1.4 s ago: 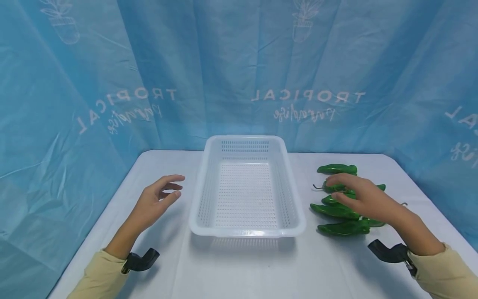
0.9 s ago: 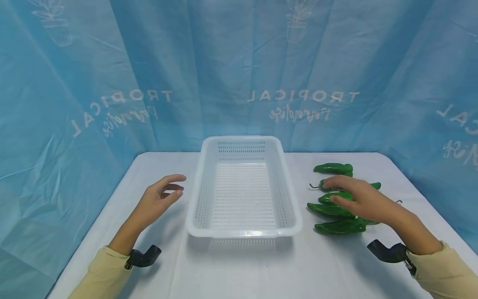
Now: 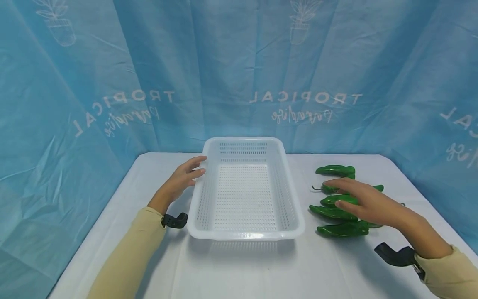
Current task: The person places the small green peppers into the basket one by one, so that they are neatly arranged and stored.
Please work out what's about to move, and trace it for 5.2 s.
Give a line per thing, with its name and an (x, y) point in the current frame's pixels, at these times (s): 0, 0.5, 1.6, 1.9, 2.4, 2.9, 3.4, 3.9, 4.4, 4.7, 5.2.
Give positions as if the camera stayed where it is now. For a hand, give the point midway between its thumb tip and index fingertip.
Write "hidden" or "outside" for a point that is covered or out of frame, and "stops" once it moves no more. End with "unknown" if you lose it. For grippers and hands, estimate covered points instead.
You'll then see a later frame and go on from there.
small green pepper: (336, 171) (336, 171) (336, 171) (336, 171) (336, 171) (330, 169) (329, 168) (326, 166) (325, 152) (322, 151) (321, 152)
right hand: (331, 195) (332, 196) (336, 178) (336, 171) (336, 165) (331, 168) (332, 170) (330, 168) (327, 150) (324, 148) (319, 151)

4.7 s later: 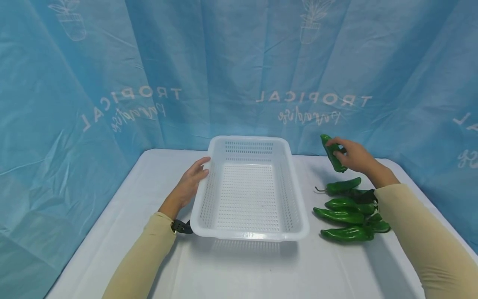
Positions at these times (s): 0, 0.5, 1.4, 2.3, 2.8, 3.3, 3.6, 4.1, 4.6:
small green pepper: (333, 154) (331, 155) (329, 154) (314, 152) (298, 158) (280, 169) (267, 177) (245, 187) (243, 192)
right hand: (331, 150) (326, 153) (324, 152) (308, 151) (293, 157) (275, 171) (261, 180) (240, 192) (239, 198)

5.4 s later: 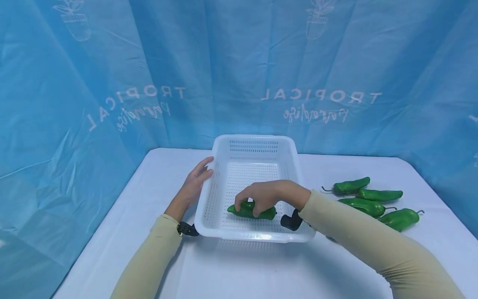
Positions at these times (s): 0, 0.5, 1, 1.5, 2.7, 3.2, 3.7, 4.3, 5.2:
small green pepper: (252, 211) (253, 216) (253, 226) stops
right hand: (247, 216) (250, 222) (251, 232) (251, 231) (301, 193) (336, 187) (365, 186) (363, 187) (360, 181)

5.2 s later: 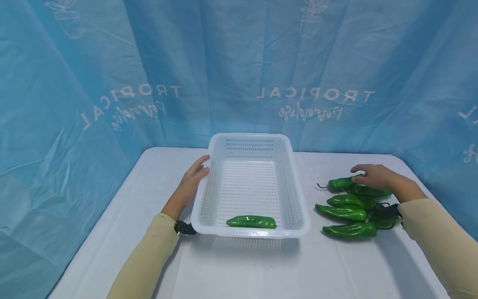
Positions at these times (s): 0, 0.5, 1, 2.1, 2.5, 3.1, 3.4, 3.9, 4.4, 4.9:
small green pepper: (345, 184) (337, 182) (330, 181) (318, 178) (318, 177) (317, 175) (318, 171) (321, 175) (324, 174) (318, 169)
right hand: (354, 178) (343, 177) (327, 175) (313, 174) (314, 174) (313, 171) (315, 170) (319, 175) (320, 174) (314, 168)

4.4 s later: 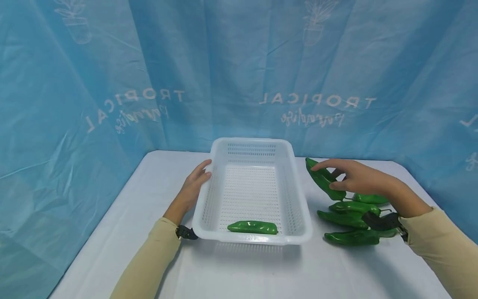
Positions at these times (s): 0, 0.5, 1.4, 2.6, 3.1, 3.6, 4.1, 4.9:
small green pepper: (326, 179) (320, 174) (279, 177) (252, 195) (248, 206) (250, 210) (248, 210) (249, 215)
right hand: (322, 179) (316, 173) (275, 179) (247, 198) (245, 210) (247, 213) (246, 214) (248, 219)

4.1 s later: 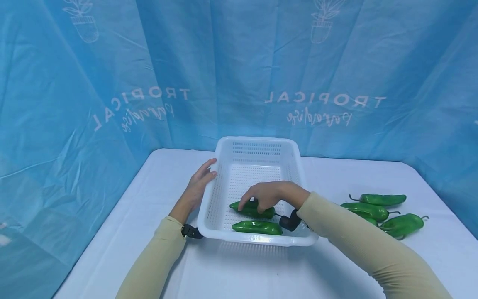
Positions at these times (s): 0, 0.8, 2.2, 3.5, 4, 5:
right hand: (251, 213) (253, 218) (270, 198) (354, 190) (371, 188) (395, 201)

